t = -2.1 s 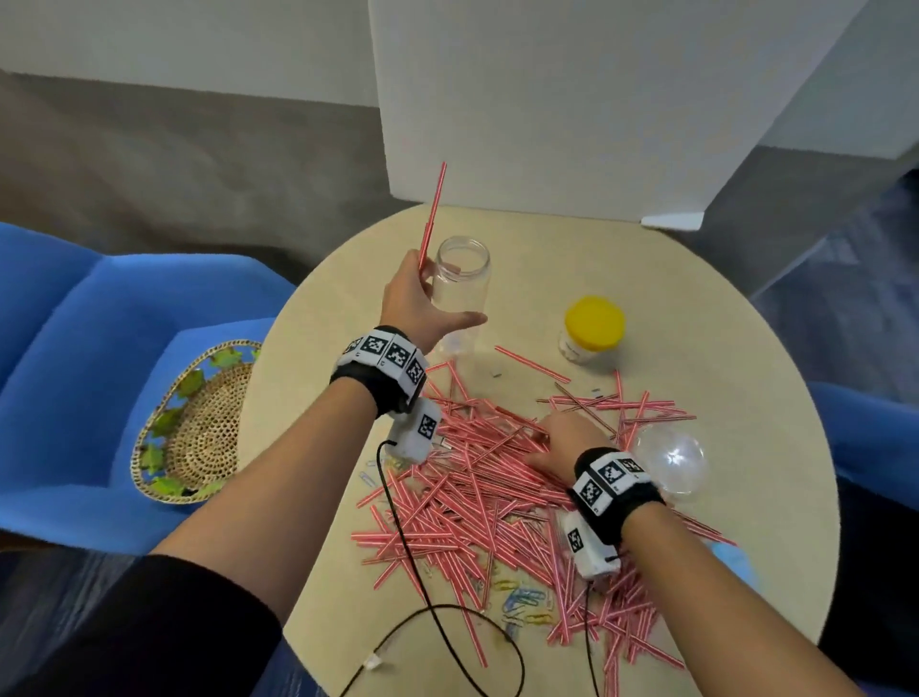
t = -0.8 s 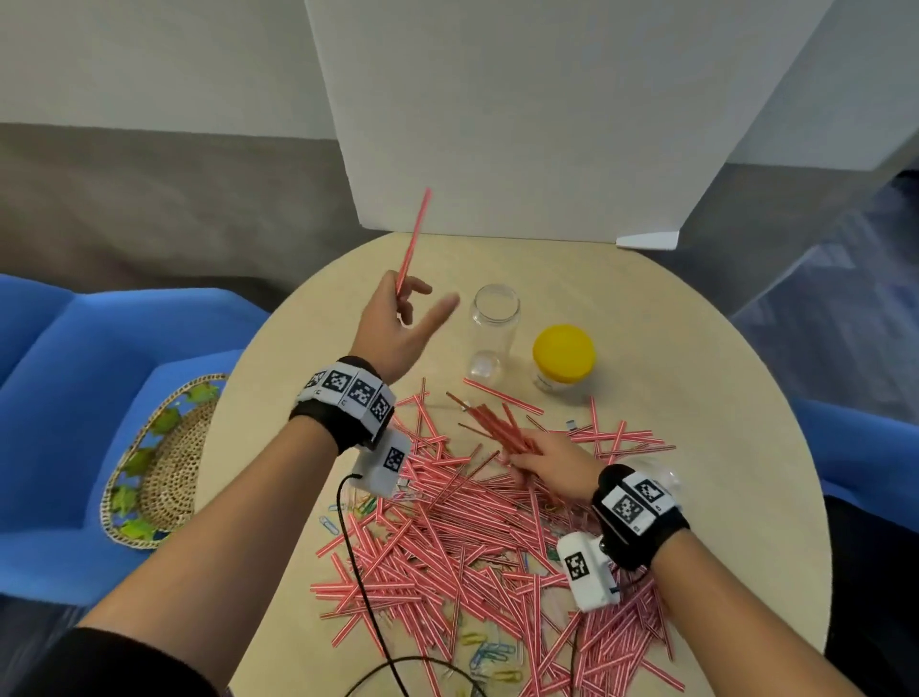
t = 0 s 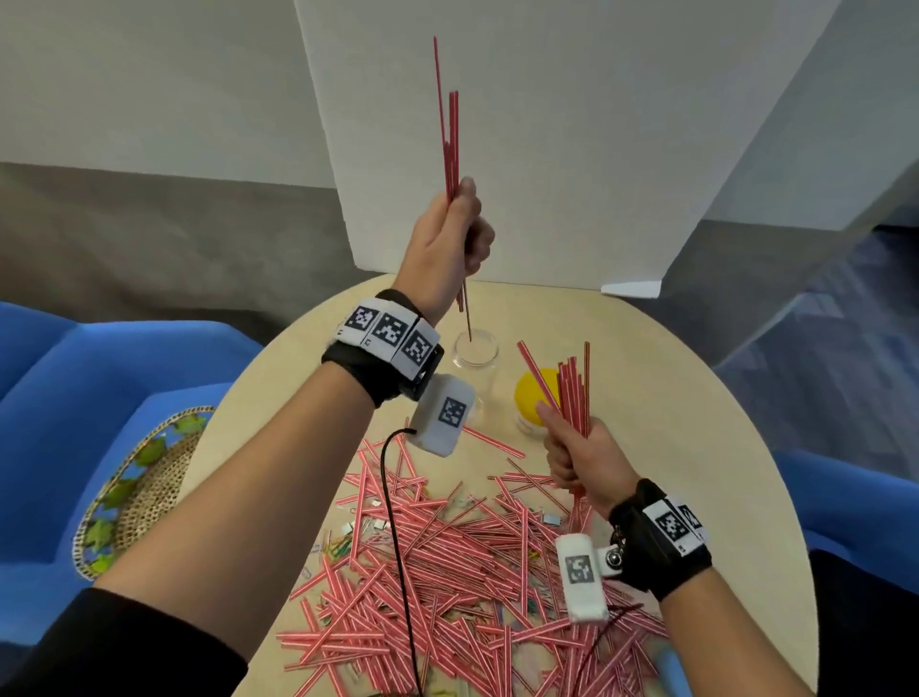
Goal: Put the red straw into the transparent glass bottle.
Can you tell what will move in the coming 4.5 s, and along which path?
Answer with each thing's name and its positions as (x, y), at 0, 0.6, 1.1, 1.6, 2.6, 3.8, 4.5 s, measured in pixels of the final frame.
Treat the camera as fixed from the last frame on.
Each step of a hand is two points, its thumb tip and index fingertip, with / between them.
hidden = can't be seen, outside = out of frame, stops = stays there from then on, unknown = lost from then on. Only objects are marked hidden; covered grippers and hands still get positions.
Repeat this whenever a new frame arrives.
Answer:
small bunch of red straws: (454, 190) (441, 282) (466, 304) (466, 382) hidden hidden hidden
thick bunch of red straws: (574, 412) (588, 318) (599, 278) (498, 264) (470, 387) hidden hidden
left hand: (469, 184)/(473, 222) (453, 275)/(480, 296) (483, 316)/(492, 304) (402, 422)/(384, 411) (470, 559)/(474, 528) (384, 443)/(393, 432) (378, 447)/(392, 443)
right hand: (539, 404)/(564, 437) (560, 298)/(580, 352) (573, 252)/(576, 310) (470, 256)/(476, 300) (518, 538)/(518, 516) (460, 553)/(456, 522) (475, 520)/(475, 523)

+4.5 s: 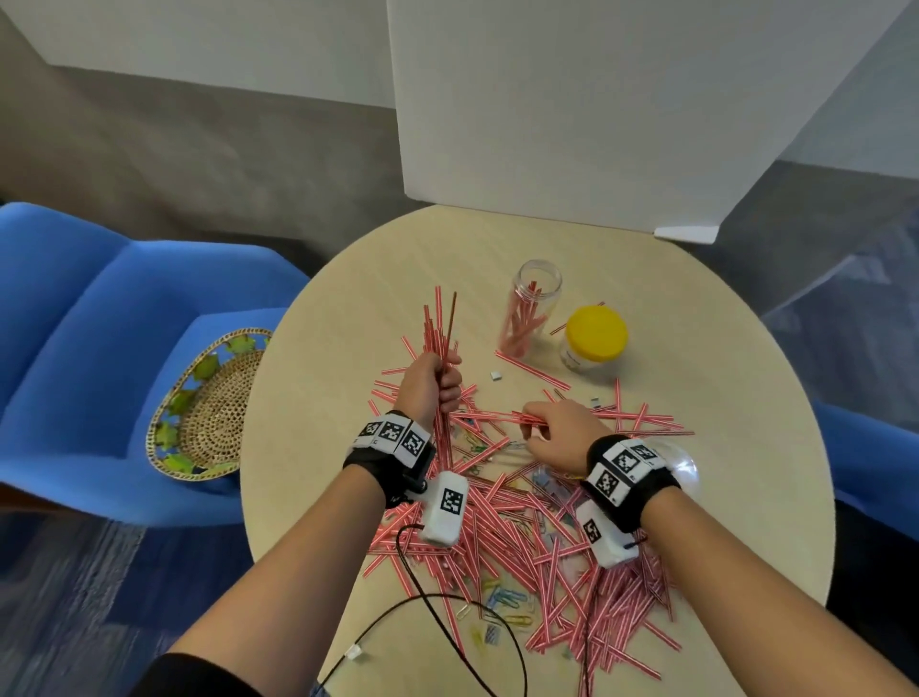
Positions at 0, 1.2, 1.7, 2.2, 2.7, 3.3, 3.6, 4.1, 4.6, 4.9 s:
thick bunch of red straws: (441, 364) (534, 176) (545, 248) hidden hidden hidden hidden hidden hidden hidden
small bunch of red straws: (517, 420) (559, 435) (560, 436) (575, 403) (657, 188) (566, 171) (558, 208) hidden hidden hidden
left hand: (441, 366)/(456, 362) (557, 134)/(545, 183) (566, 192)/(561, 227) (506, 198)/(522, 217) (493, 508)/(489, 463) (453, 497)/(468, 468) (460, 485)/(466, 471) (462, 476)/(461, 468) (453, 483)/(430, 449) (449, 534)/(408, 469)
right hand: (529, 438)/(529, 440) (534, 434)/(548, 456) (535, 436)/(553, 460) (554, 401)/(557, 430) (645, 170)/(638, 231) (550, 144)/(556, 194) (542, 186)/(534, 239) (560, 234)/(554, 251) (485, 532)/(496, 467) (494, 496)/(494, 483)

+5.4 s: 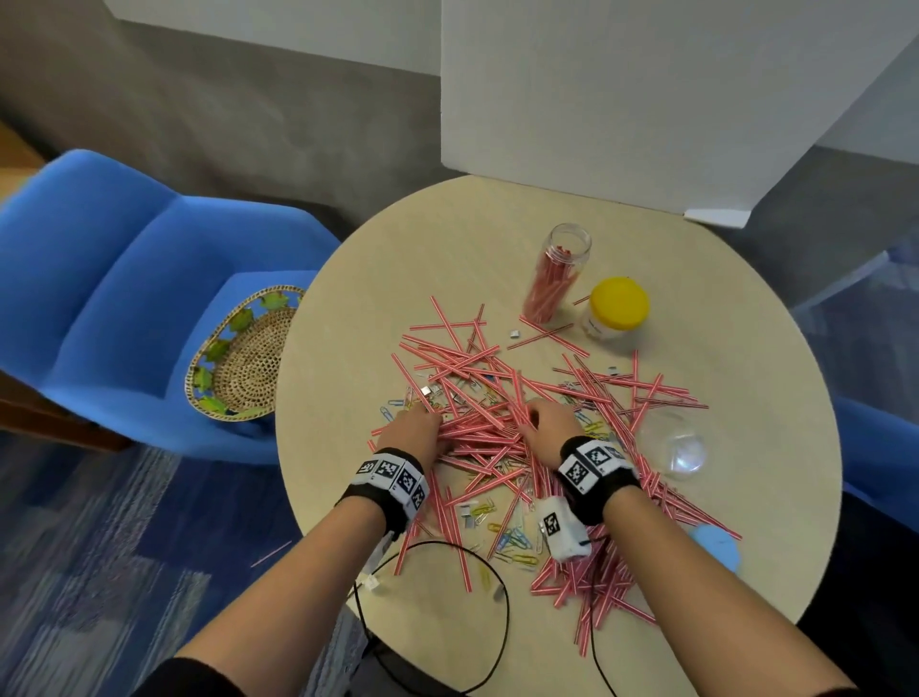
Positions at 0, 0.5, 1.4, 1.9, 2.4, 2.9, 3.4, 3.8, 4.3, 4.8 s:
small bunch of red straws: hidden (457, 395) (460, 348) (519, 161) (589, 142) hidden hidden hidden hidden hidden
thick bunch of red straws: (527, 421) (563, 403) (510, 403) (554, 389) (586, 374) (691, 285) (688, 119) (592, 179) (580, 218) hidden
left hand: (438, 432)/(434, 422) (463, 396)/(466, 389) (485, 339)/(458, 370) (532, 157)/(551, 149) (616, 119)/(598, 162) (581, 156)/(581, 196) (500, 317)/(494, 329) (530, 428)/(522, 404) (479, 378)/(481, 344) (476, 358)/(475, 353)
right hand: (520, 423)/(522, 418) (552, 395)/(543, 392) (504, 413)/(513, 416) (554, 392)/(555, 398) (578, 377)/(568, 389) (678, 251)/(677, 295) (683, 88)/(666, 137) (581, 161)/(570, 191) (571, 210)/(563, 228) (575, 216)/(574, 219)

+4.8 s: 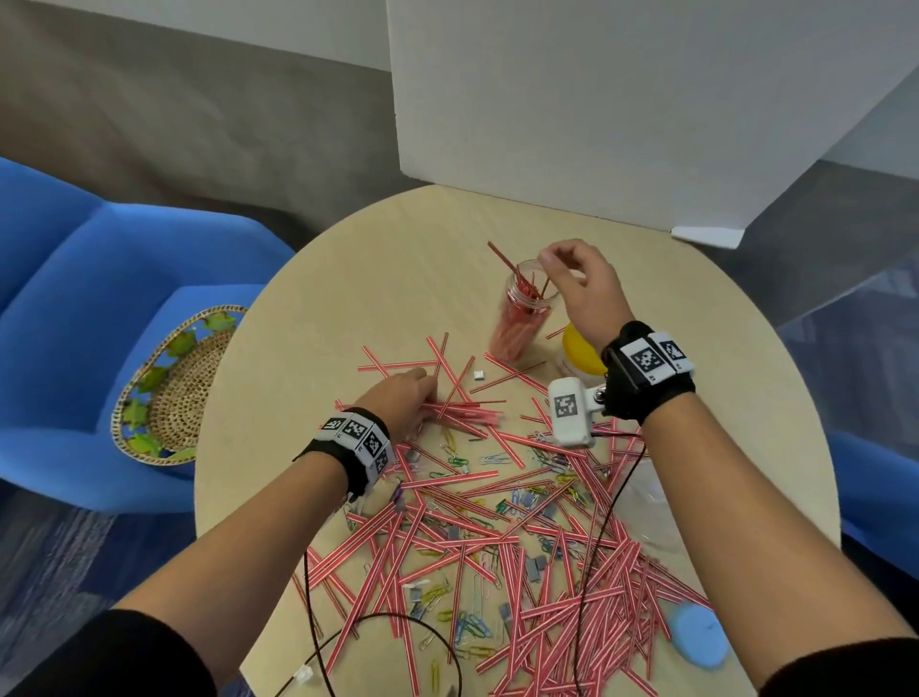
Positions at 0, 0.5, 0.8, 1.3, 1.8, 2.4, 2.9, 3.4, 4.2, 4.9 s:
small bunch of red straws: hidden hidden hidden hidden hidden (472, 370) (474, 225) (543, 191) hidden hidden
small bunch of red straws: hidden hidden hidden hidden (562, 431) (553, 436) (600, 408) (631, 394) (658, 350) (711, 192)
left hand: (432, 408)/(432, 400) (425, 387)/(433, 385) (443, 416)/(432, 409) (482, 434)/(480, 413) (480, 441)/(466, 430) (483, 373)/(472, 391) (497, 218)/(494, 258) (567, 175)/(563, 228) (565, 239)/(550, 239) (536, 270)/(552, 248)
right hand: (541, 254)/(540, 256) (504, 242)/(505, 238) (537, 260)/(535, 255) (584, 358)/(586, 342) (568, 437)/(572, 421) (564, 449)/(559, 431) (589, 403)/(575, 406) (625, 352)/(630, 396) (661, 311)/(638, 356) (713, 151)/(671, 200)

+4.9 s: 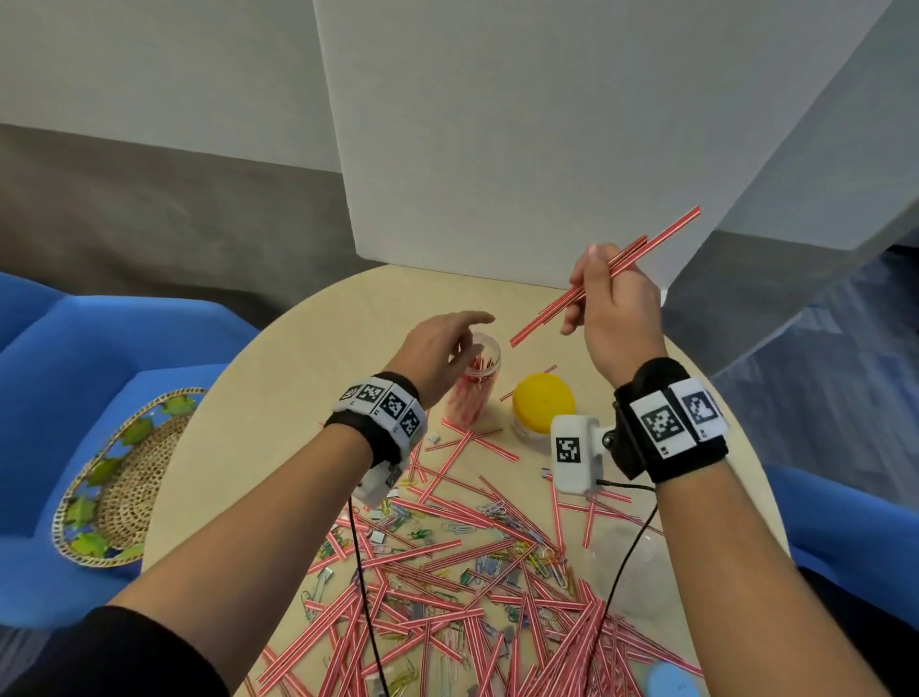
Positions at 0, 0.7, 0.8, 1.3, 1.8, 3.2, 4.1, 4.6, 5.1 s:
small bunch of red straws: (603, 276) (487, 332) (486, 332) (471, 360) hidden hidden hidden hidden hidden
small bunch of red straws: hidden hidden hidden hidden (393, 475) (364, 450) (348, 436) (370, 453) (325, 445)
small bunch of red straws: hidden hidden hidden hidden hidden (458, 501) (488, 463) (418, 465) hidden
left hand: (475, 343)/(488, 322) (445, 491)/(431, 436) (434, 464)/(399, 412) (430, 479)/(417, 445) (417, 484)/(416, 468) (374, 467)/(370, 463) (358, 429)/(369, 444) (409, 437)/(404, 457) (310, 414)/(331, 434)
right hand: (597, 245)/(574, 282) (463, 338)/(472, 337) (464, 340)/(475, 337) (479, 341)/(478, 342) (507, 332)/(513, 348) (468, 502)/(466, 496) (476, 460)/(466, 454) (428, 464)/(403, 458) (427, 470)/(430, 475)

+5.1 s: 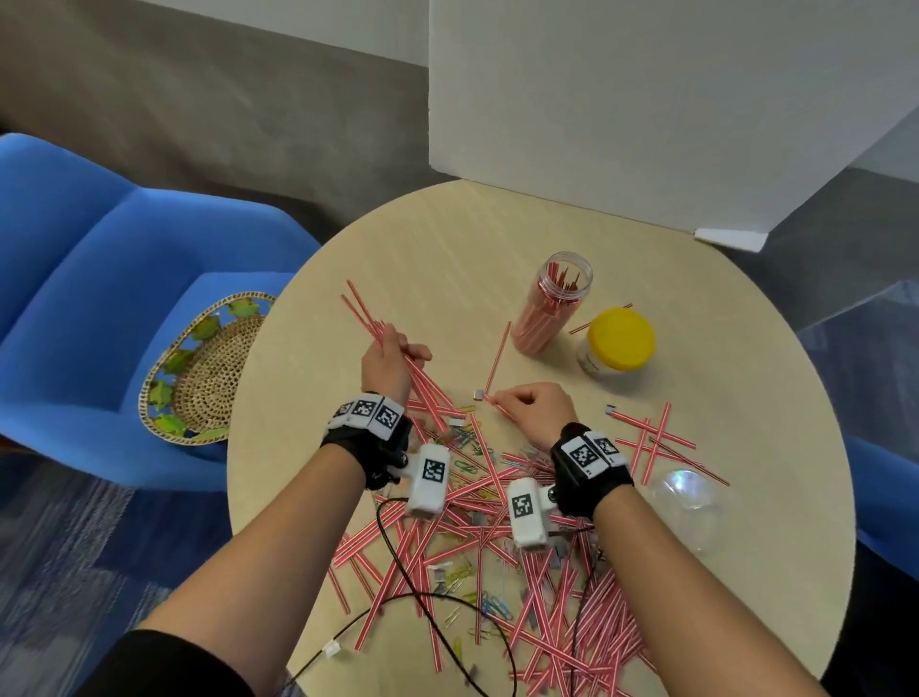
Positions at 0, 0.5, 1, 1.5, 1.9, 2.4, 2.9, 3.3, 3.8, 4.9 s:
small bunch of red straws: (399, 356) (342, 350) (351, 429) (308, 492) (322, 522) (322, 552) (351, 508) (349, 506) (365, 509) (389, 506)
bunch of red straws: hidden hidden hidden hidden (398, 573) (412, 549) (502, 433) (552, 413) (594, 392) (549, 430)
left hand: (386, 325)/(406, 347) (372, 350)/(359, 371) (380, 449)/(359, 462) (341, 512)/(302, 519) (358, 545)/(317, 544) (350, 621)/(321, 576) (376, 559)/(372, 483) (378, 526)/(363, 508) (389, 509)/(370, 510) (392, 509)/(392, 501)
right hand: (496, 393)/(497, 398) (430, 407)/(422, 401) (435, 424)/(437, 430) (405, 546)/(383, 533) (420, 562)/(396, 541) (433, 540)/(418, 532) (487, 417)/(473, 417) (550, 384)/(528, 391) (598, 364)/(576, 368) (543, 437)/(544, 440)

